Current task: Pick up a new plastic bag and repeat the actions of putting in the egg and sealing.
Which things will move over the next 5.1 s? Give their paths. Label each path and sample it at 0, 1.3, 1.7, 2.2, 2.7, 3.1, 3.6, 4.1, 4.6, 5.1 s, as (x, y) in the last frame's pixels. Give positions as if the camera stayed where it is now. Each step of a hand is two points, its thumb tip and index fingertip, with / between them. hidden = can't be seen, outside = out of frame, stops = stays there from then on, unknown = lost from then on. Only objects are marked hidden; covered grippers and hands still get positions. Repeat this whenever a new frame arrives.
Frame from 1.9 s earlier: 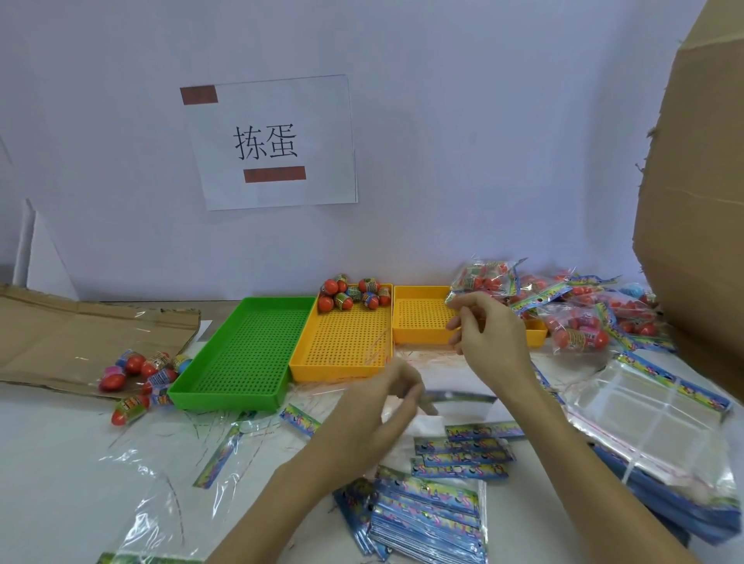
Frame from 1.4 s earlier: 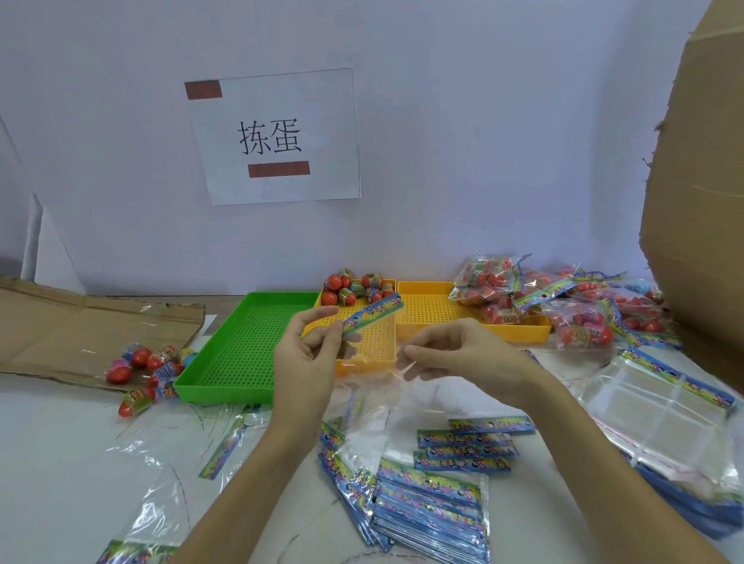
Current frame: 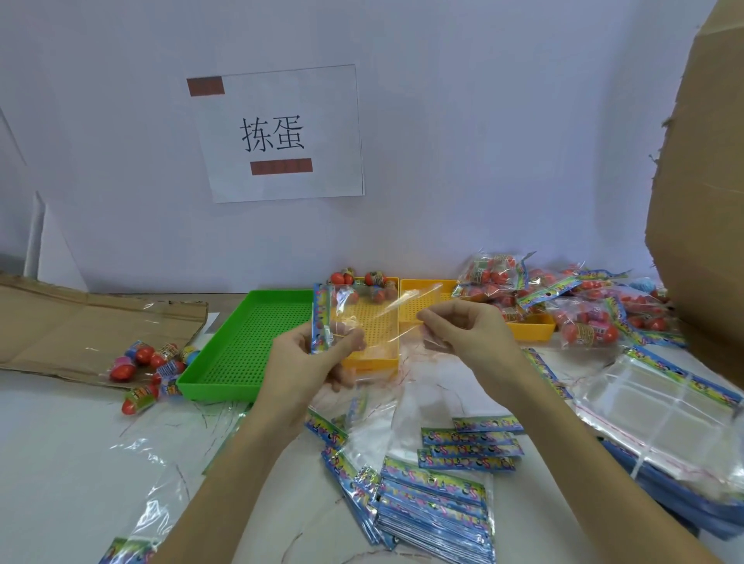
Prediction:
clear plastic bag with colorful header: (372, 326) (395, 368) (395, 353) (377, 378) (370, 392) (366, 404) (356, 386) (345, 382) (353, 380) (360, 387)
red toy egg with green barcode wrapper: hidden hidden hidden hidden hidden hidden hidden hidden (425, 301) (386, 318)
left hand: (361, 334)/(350, 336) (358, 358)/(386, 351) (357, 362)/(389, 321) (373, 360)/(371, 348) (399, 390)/(388, 345) (397, 386)/(386, 345) (362, 362)/(347, 350) (357, 358)/(344, 347) (364, 358)/(360, 350) (380, 364)/(378, 345)
right hand: (423, 314)/(419, 320) (463, 277)/(409, 338) (421, 326)/(419, 320) (380, 340)/(387, 337) (385, 341)/(383, 349) (376, 324)/(368, 363) (352, 297)/(349, 269) (359, 320)/(358, 309) (422, 300)/(415, 287) (387, 332)/(378, 302)

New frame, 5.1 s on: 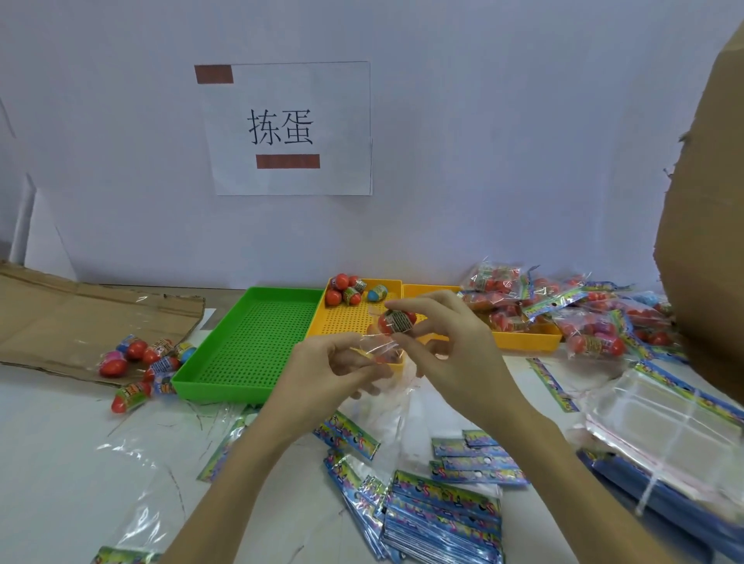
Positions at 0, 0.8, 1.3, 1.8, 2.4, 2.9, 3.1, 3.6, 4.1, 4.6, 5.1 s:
clear plastic bag with colorful header: (366, 393) (370, 380) (366, 388) (334, 365) (348, 354) (362, 376) (362, 377) (363, 379) (366, 379) (372, 379) (376, 371)
red toy egg with green barcode wrapper: (396, 322) (395, 329) (365, 357) (313, 344) (332, 377) hidden hidden hidden hidden (364, 360) (361, 350)
red toy egg with blue wrapper: hidden hidden hidden (369, 344) (408, 321) (389, 321) (388, 327) (386, 342) (390, 355) (396, 353) (404, 349)
left hand: (388, 370)/(386, 349) (379, 346)/(382, 334) (398, 361)/(393, 348) (344, 325)/(338, 326) (356, 342)/(348, 313) (383, 361)/(380, 323) (381, 357)/(380, 322) (383, 360)/(382, 321) (389, 367)/(384, 329) (389, 374)/(382, 333) (385, 367)/(382, 325)
right hand: (398, 337)/(389, 305) (398, 334)/(394, 322) (389, 336)/(381, 345) (401, 322)/(383, 323) (408, 315)/(404, 294) (393, 332)/(388, 306) (394, 336)/(386, 309) (392, 345)/(385, 323) (384, 375)/(384, 348) (404, 341)/(401, 335) (392, 355)/(383, 337)

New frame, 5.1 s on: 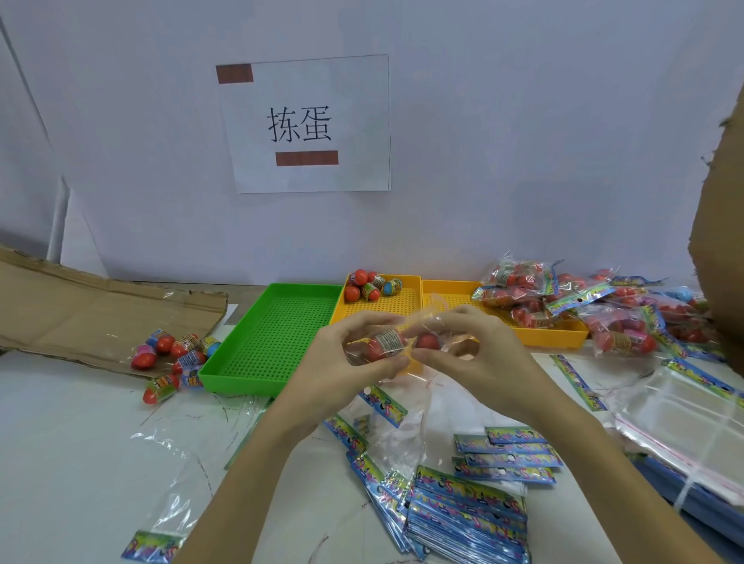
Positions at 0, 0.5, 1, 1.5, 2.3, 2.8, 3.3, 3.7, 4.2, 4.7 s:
clear plastic bag with colorful header: (398, 366) (397, 361) (400, 349) (392, 341) (411, 374) (343, 329) (360, 340) (386, 356) (387, 354) (411, 352)
red toy egg with green barcode wrapper: (382, 345) (377, 345) (384, 332) (384, 326) (398, 380) hidden hidden hidden hidden hidden
red toy egg with blue wrapper: (425, 344) (418, 346) (415, 343) (411, 346) (427, 383) (353, 344) (370, 363) (396, 381) (405, 378) (415, 375)
red toy egg with orange wrapper: (397, 345) (397, 345) (397, 345) (397, 345) (397, 345) (397, 345) (424, 313) (436, 300) (419, 323) (414, 326)
left hand: (406, 362)/(403, 320) (407, 362)/(406, 321) (396, 336)/(402, 310) (406, 354)/(401, 304) (410, 358)/(402, 314) (363, 323)/(346, 307) (388, 345)/(362, 307) (419, 369)/(399, 321) (414, 362)/(400, 317) (425, 341)/(424, 320)
right hand: (414, 351)/(404, 333) (416, 357)/(405, 334) (425, 347)/(408, 322) (429, 342)/(428, 331) (426, 335)/(415, 337) (413, 326)/(399, 312) (405, 319)/(407, 314) (419, 316)/(426, 284) (412, 324)/(398, 311) (435, 310)/(419, 308)

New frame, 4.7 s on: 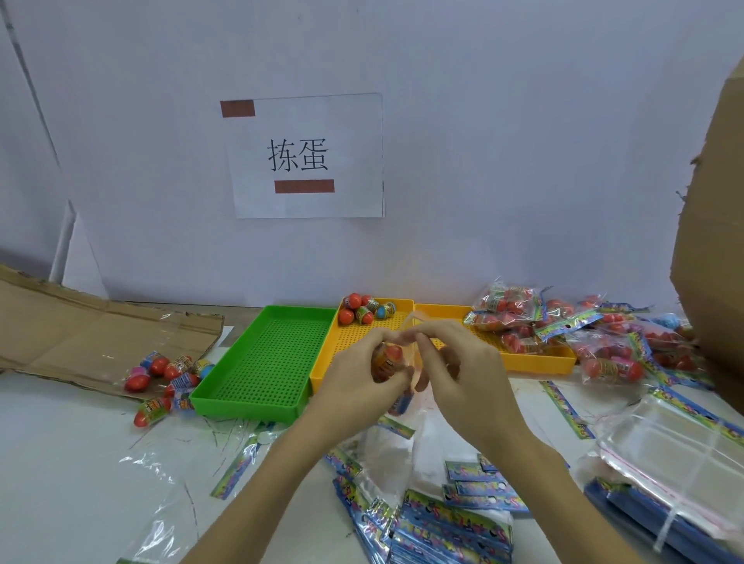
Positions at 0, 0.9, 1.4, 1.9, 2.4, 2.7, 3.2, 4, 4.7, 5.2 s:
clear plastic bag with colorful header: (398, 378) (342, 363) (355, 367) (366, 376) (370, 381) (373, 383) (379, 382) (379, 370) (390, 384) (397, 394)
red toy egg with green barcode wrapper: hidden (323, 379) (343, 390) hidden hidden hidden hidden (363, 396) (375, 409) (387, 422)
red toy egg with blue wrapper: (401, 401) (350, 373) (367, 381) (379, 394) (378, 396) (383, 402) (382, 406) (393, 398) (404, 410) (416, 418)
red toy egg with orange wrapper: (388, 358) (330, 348) (350, 349) (358, 363) (361, 364) (365, 366) (372, 366) (366, 358) (377, 379) (383, 391)
blue toy egg: (385, 310) (382, 312) (409, 331) (389, 323) (389, 350) (392, 353) (397, 377) (394, 367) (405, 378) (410, 387)
left hand: (413, 367)/(411, 346) (349, 341)/(359, 328) (359, 362)/(348, 342) (377, 374)/(372, 343) (387, 376)/(382, 333) (394, 374)/(388, 334) (396, 372)/(385, 332) (389, 347)/(369, 322) (389, 344)/(381, 334) (367, 343)/(375, 341)
right hand: (421, 337)/(405, 335) (393, 319)/(380, 301) (400, 336)/(411, 322) (385, 341)/(392, 309) (388, 357)/(378, 333) (390, 355)/(389, 339) (395, 352)/(398, 357) (423, 322)/(408, 332) (408, 337)/(399, 351) (414, 341)/(428, 326)

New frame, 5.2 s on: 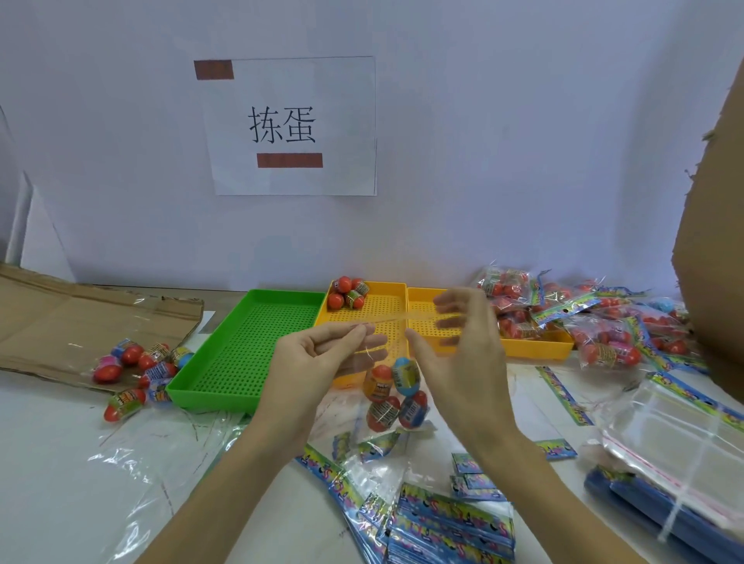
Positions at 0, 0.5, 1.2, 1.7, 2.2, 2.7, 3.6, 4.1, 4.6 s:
clear plastic bag with colorful header: (393, 384) (398, 396) (388, 407) (369, 386) (371, 386) (372, 386) (382, 385) stops
red toy egg with green barcode wrapper: (382, 414) (392, 420) (377, 428) (354, 409) (355, 410) (355, 412) (366, 405) (372, 400) (370, 398)
red toy egg with blue wrapper: (413, 409) (419, 415) (409, 432) (384, 410) (386, 413) (386, 414) (396, 405) (402, 396) (399, 395)
red toy egg with orange wrapper: (378, 381) (392, 388) (383, 397) (362, 378) (363, 379) (363, 380) (368, 375) (371, 371) (369, 368)
blue toy egg: (406, 376) (407, 384) (410, 397) (388, 374) (391, 377) (390, 377) (396, 370) (400, 363) (396, 363)
left hand: (361, 330)/(369, 327) (375, 336)/(392, 338) (368, 361)/(390, 344) (342, 340)/(362, 328) (345, 338)/(365, 330) (348, 338)/(366, 330) (355, 347)/(356, 340) (346, 354)/(352, 337) (340, 357)/(350, 347)
right hand: (411, 327)/(427, 311) (390, 340)/(387, 323) (404, 333)/(409, 340) (470, 329)/(463, 318) (448, 333)/(439, 331) (424, 338)/(404, 348) (423, 347)/(412, 343) (430, 345)/(417, 339) (430, 347)/(417, 339)

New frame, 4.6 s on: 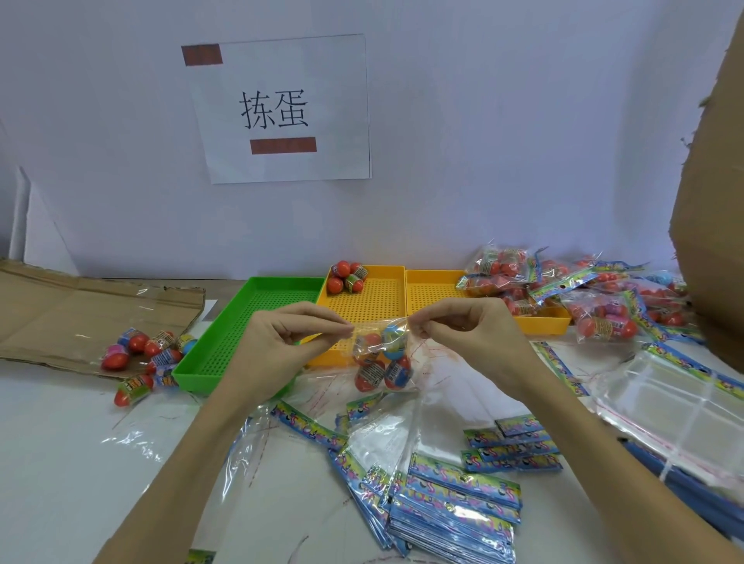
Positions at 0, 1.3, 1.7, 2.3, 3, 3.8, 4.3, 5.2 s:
clear plastic bag with colorful header: (382, 361) (364, 351) (372, 341) (376, 346) (352, 289) (387, 347) (375, 351) (588, 290)
red toy egg with green barcode wrapper: (370, 376) (358, 369) (385, 356) (389, 362) (363, 281) (373, 334) (366, 335) hidden
red toy egg with blue wrapper: (398, 372) (379, 349) (389, 325) (388, 330) (339, 280) (377, 367) (354, 363) hidden
red toy egg with orange wrapper: (367, 347) (338, 356) (355, 352) (358, 363) (362, 308) (408, 330) (399, 350) hidden
blue toy egg: (394, 341) (356, 335) (355, 326) (353, 337) (338, 309) (411, 361) (387, 375) hidden
left hand: (339, 337)/(348, 327) (355, 308)/(353, 315) (346, 308)/(349, 303) (362, 317)/(352, 326) (327, 305)/(343, 305) (361, 318)/(364, 322) (360, 307)/(360, 308) (448, 401)/(461, 369)
right hand: (427, 325)/(414, 318) (388, 319)/(388, 304) (407, 308)/(403, 321) (403, 302)/(398, 314) (390, 307)/(379, 321) (430, 315)/(418, 321) (405, 326)/(401, 335) (491, 296)/(470, 297)

